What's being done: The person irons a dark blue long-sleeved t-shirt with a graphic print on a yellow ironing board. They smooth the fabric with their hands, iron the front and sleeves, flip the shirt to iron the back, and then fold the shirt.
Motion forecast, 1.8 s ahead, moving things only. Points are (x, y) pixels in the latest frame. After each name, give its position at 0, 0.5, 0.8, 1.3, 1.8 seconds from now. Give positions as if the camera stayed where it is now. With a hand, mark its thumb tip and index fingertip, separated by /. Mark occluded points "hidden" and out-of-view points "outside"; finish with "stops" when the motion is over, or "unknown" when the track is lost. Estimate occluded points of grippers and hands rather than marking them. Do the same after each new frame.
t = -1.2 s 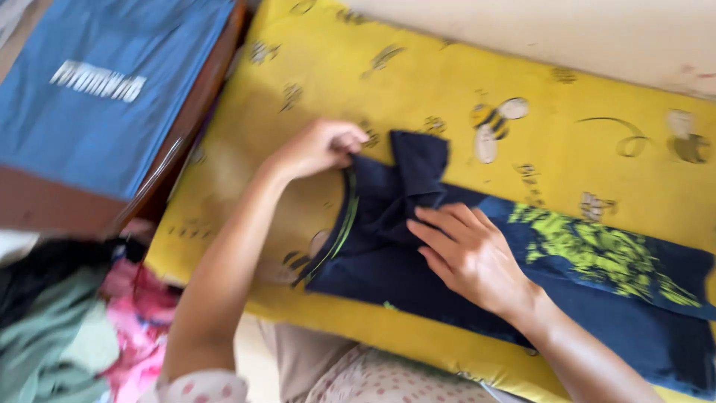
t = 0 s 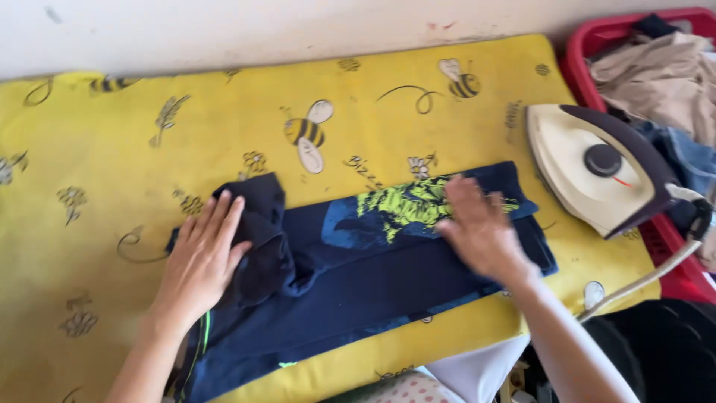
dark blue long-sleeved t-shirt with green print: (358, 274) (372, 273) (357, 280) (331, 292) (316, 292)
white and purple clothes iron: (599, 168) (599, 168) (555, 166) (271, 239) (241, 231)
left hand: (246, 244)/(239, 198) (237, 280)/(254, 261) (187, 333)/(191, 307) (169, 237)/(164, 233) (137, 216)/(135, 210)
right hand: (436, 225)/(447, 184) (576, 130)/(609, 102) (533, 127)/(558, 118) (240, 234)/(257, 203) (221, 229)/(230, 194)

